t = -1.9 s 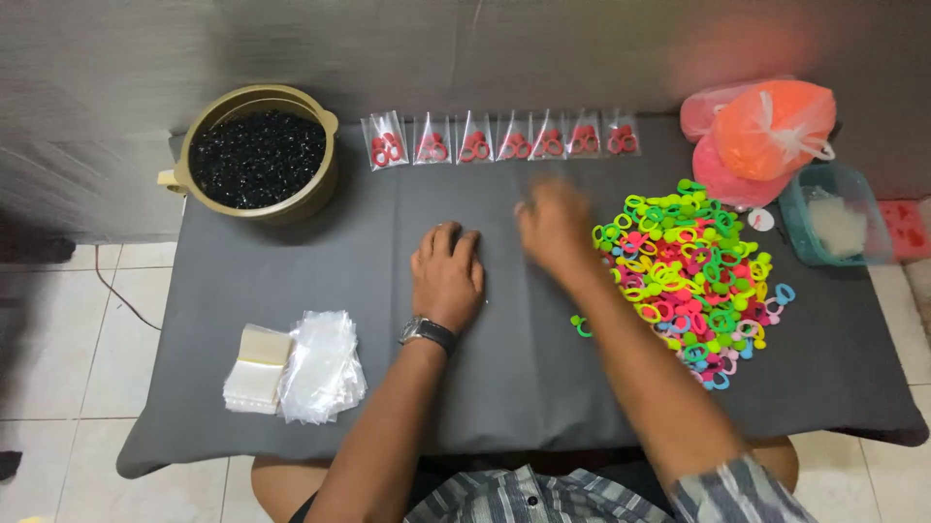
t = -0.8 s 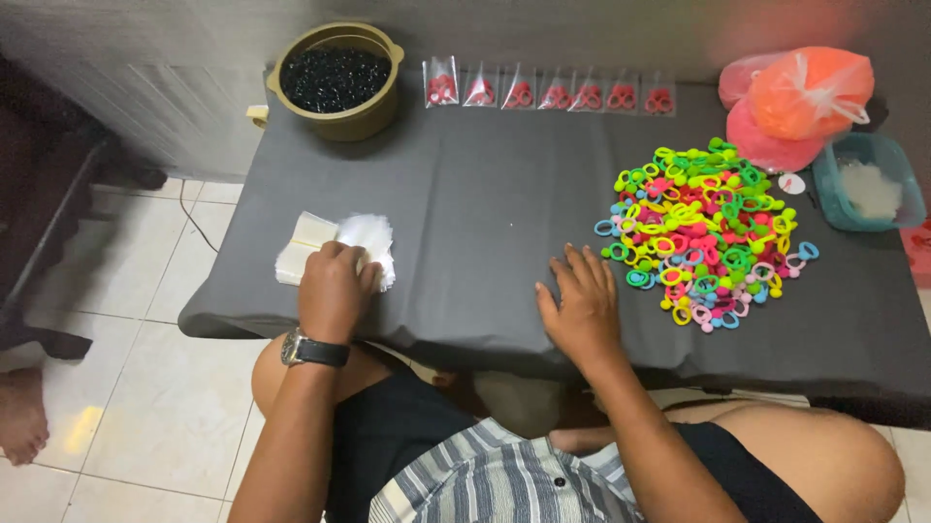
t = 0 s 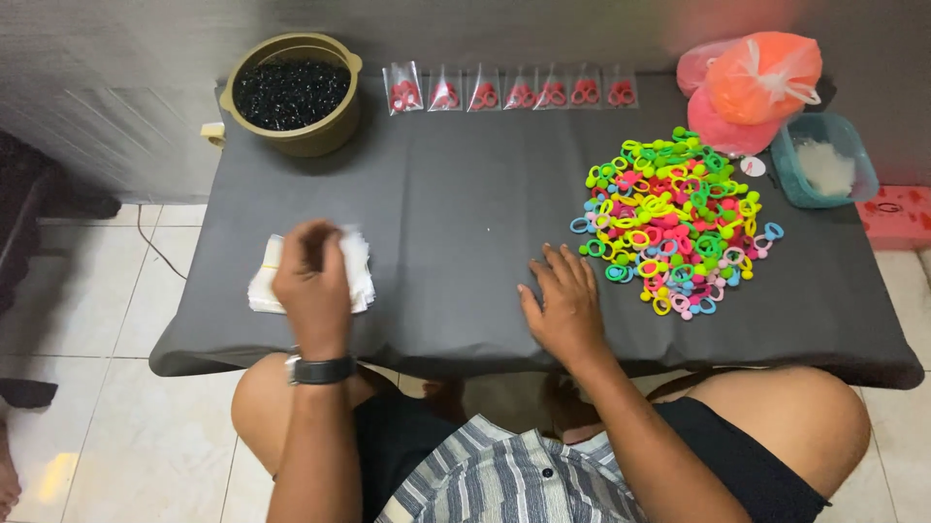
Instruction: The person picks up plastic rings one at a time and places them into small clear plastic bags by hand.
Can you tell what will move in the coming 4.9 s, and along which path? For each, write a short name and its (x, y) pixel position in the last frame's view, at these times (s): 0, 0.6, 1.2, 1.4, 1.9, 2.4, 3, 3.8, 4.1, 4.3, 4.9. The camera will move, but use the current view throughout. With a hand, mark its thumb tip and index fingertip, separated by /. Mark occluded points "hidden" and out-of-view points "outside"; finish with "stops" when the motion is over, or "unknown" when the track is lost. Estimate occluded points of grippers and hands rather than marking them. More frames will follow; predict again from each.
small clear plastic bag: (335, 240) (531, 259) (539, 247) (537, 244) (551, 249) (491, 181) stops
left hand: (331, 237)/(327, 226) (520, 248)/(526, 244) (539, 261)/(530, 226) (532, 264)/(521, 218) (548, 269)/(549, 227) (495, 198)/(479, 162) (494, 199)/(476, 167) stops
right hand: (522, 290)/(532, 266) (535, 251)/(543, 228) (559, 256)/(558, 245) (551, 251)/(547, 239) (559, 256)/(543, 247) (678, 180)/(674, 168) (645, 212)/(640, 200) (662, 239)/(664, 218) (700, 227)/(687, 197) (733, 241)/(743, 235) (739, 218)/(749, 209)

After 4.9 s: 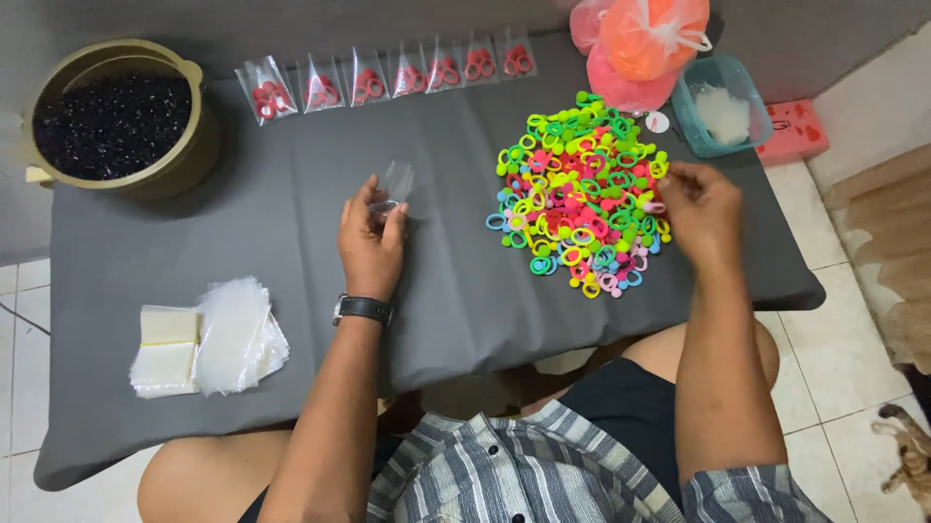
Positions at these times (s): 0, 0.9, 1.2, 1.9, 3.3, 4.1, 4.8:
neon yellow plastic ring: hidden hidden hidden hidden (643, 146) (628, 164) hidden
right hand: (653, 184)/(661, 172) (649, 199)/(654, 169) (582, 231)/(584, 188) (640, 190)/(650, 165) (625, 161)/(629, 138) (636, 173)/(628, 164) (559, 174)/(562, 164)

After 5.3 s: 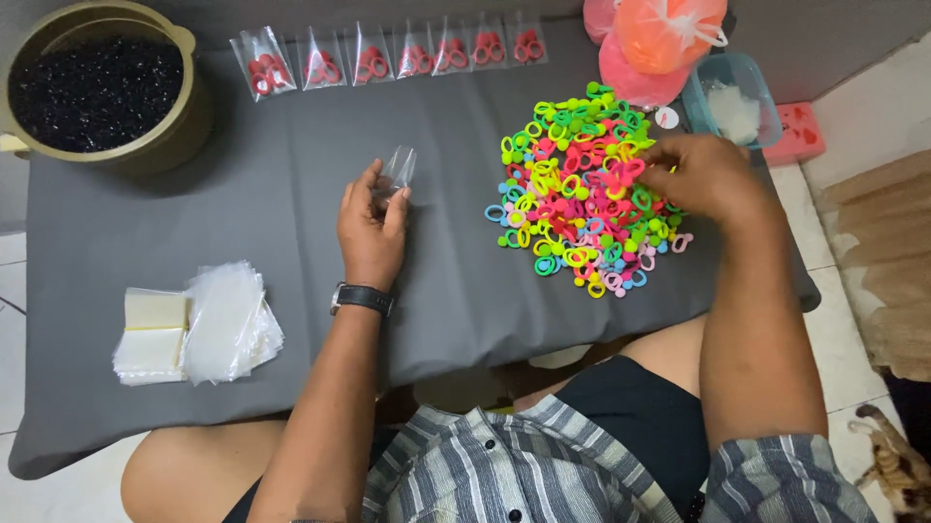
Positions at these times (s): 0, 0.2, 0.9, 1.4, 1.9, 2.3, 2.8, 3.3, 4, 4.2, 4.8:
small clear plastic bag: (396, 173) (396, 172) (397, 172) (398, 172) (398, 171) (398, 174) (398, 174) (402, 178) (417, 208) (414, 209) (419, 221)
red plastic ring: hidden hidden hidden hidden hidden hidden hidden (608, 202) (434, 202) (429, 205) (427, 212)
left hand: (404, 192)/(380, 164) (403, 193)/(380, 163) (403, 191)/(381, 163) (404, 191)/(381, 164) (405, 191)/(381, 164) (404, 192)/(380, 165) (405, 193)/(381, 165) (410, 197)/(382, 165) (433, 232)/(402, 189) (434, 233)/(400, 188) (430, 237)/(394, 189)
right hand: (648, 179)/(645, 170) (655, 157)/(641, 151) (657, 124)/(661, 113) (567, 238)/(568, 204) (623, 195)/(615, 178) (576, 229)/(575, 214) (567, 238)/(563, 221) (604, 208)/(597, 187) (445, 205)/(437, 184) (439, 202)/(430, 188) (438, 209)/(431, 183)

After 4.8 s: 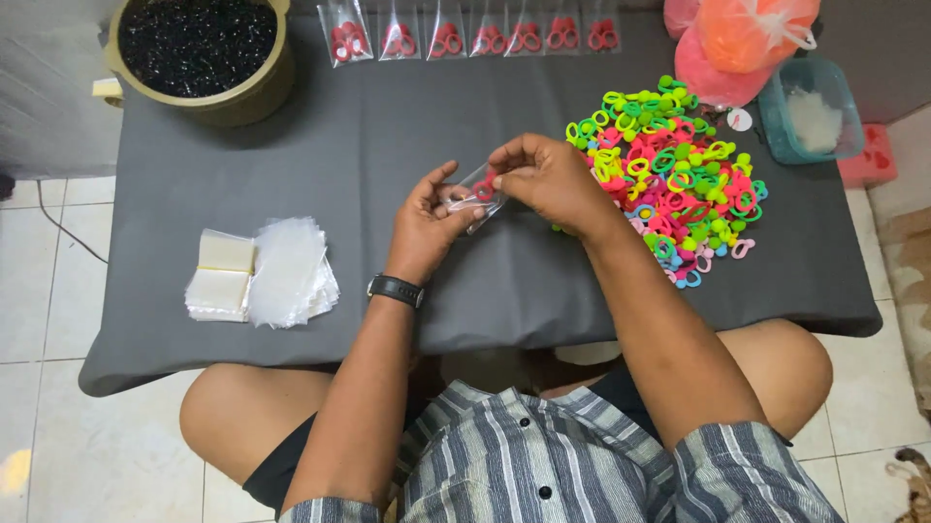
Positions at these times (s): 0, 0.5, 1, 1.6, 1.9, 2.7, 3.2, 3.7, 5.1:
small clear plastic bag: (474, 196) (470, 200) (469, 194) (462, 186) (454, 174) stops
red plastic ring: (484, 187) (468, 196) (459, 198) (447, 185) (442, 181) hidden hidden hidden hidden
left hand: (482, 213)/(452, 164) (480, 214)/(457, 171) (472, 210)/(456, 167) (454, 194)/(445, 171) (450, 188)/(435, 160) (445, 185)/(440, 174) stops
right hand: (496, 185)/(491, 159) (485, 200)/(476, 161) (480, 202)/(472, 162) (645, 226)/(641, 204) (666, 227)/(669, 210) (660, 167)/(654, 150) (593, 171)/(592, 166) (698, 167)/(696, 150) (720, 171)/(719, 152)

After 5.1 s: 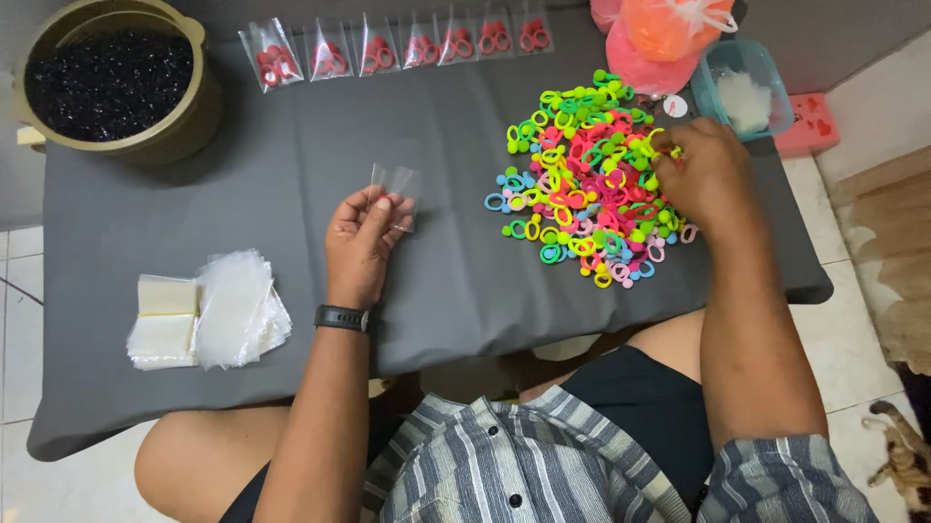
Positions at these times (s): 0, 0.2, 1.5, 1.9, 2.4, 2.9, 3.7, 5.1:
small clear plastic bag: (393, 195) (394, 196) (394, 196) (406, 198) (420, 201) (422, 211) stops
red plastic ring: hidden hidden hidden (402, 203) (412, 210) (415, 215) (411, 213) (416, 221)
red plastic ring: hidden hidden hidden (560, 138) (431, 192) (429, 210) (429, 223) (436, 230)
left hand: (383, 202)/(380, 192) (385, 201)/(380, 190) (384, 203)/(379, 191) (406, 208)/(397, 189) (418, 217)/(410, 192) (419, 219)/(413, 195) (416, 218)/(408, 190) (435, 232)/(427, 202)
right hand: (661, 159)/(658, 140) (614, 170)/(611, 160) (597, 180)/(598, 161) (555, 153)/(558, 119) (440, 199)/(428, 181) (440, 203)/(436, 191) (442, 218)/(432, 201) (434, 224)/(422, 213)

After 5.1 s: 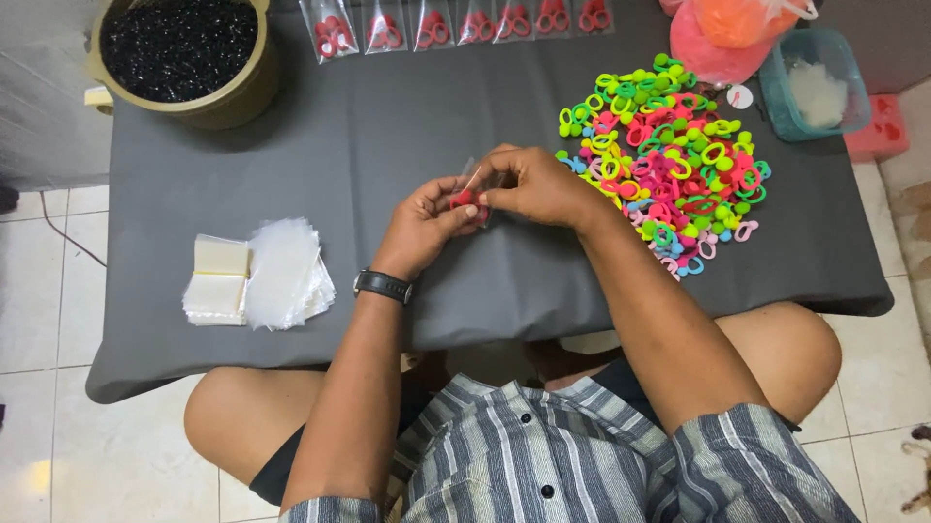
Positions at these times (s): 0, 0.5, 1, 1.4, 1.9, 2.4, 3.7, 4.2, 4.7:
small clear plastic bag: (471, 193) (474, 192) (465, 191) (443, 174) (371, 78) (378, 28) stops
red plastic ring: (461, 198) (466, 195) (453, 190) (434, 172) (363, 78) (372, 40) stops
red plastic ring: (480, 208) (481, 205) (470, 190) (451, 172) (379, 79) (389, 39) stops
small clear plastic bag: hidden hidden hidden hidden hidden hidden hidden (282, 278) (413, 276)
left hand: (479, 210)/(473, 180) (475, 205)/(472, 180) (472, 204)/(460, 172) (453, 180)/(442, 157) (376, 92)/(351, 58) (396, 85)/(354, 19) (298, 284)/(276, 260) (270, 294)/(272, 286) (380, 275)/(383, 268)
right hand: (480, 201)/(469, 189) (487, 184)/(476, 179) (485, 174)/(490, 136) (478, 225)/(469, 198) (471, 228)/(462, 207) (474, 219)/(465, 209) (451, 374)/(435, 366) (540, 395)/(548, 388) (480, 329)/(467, 302)

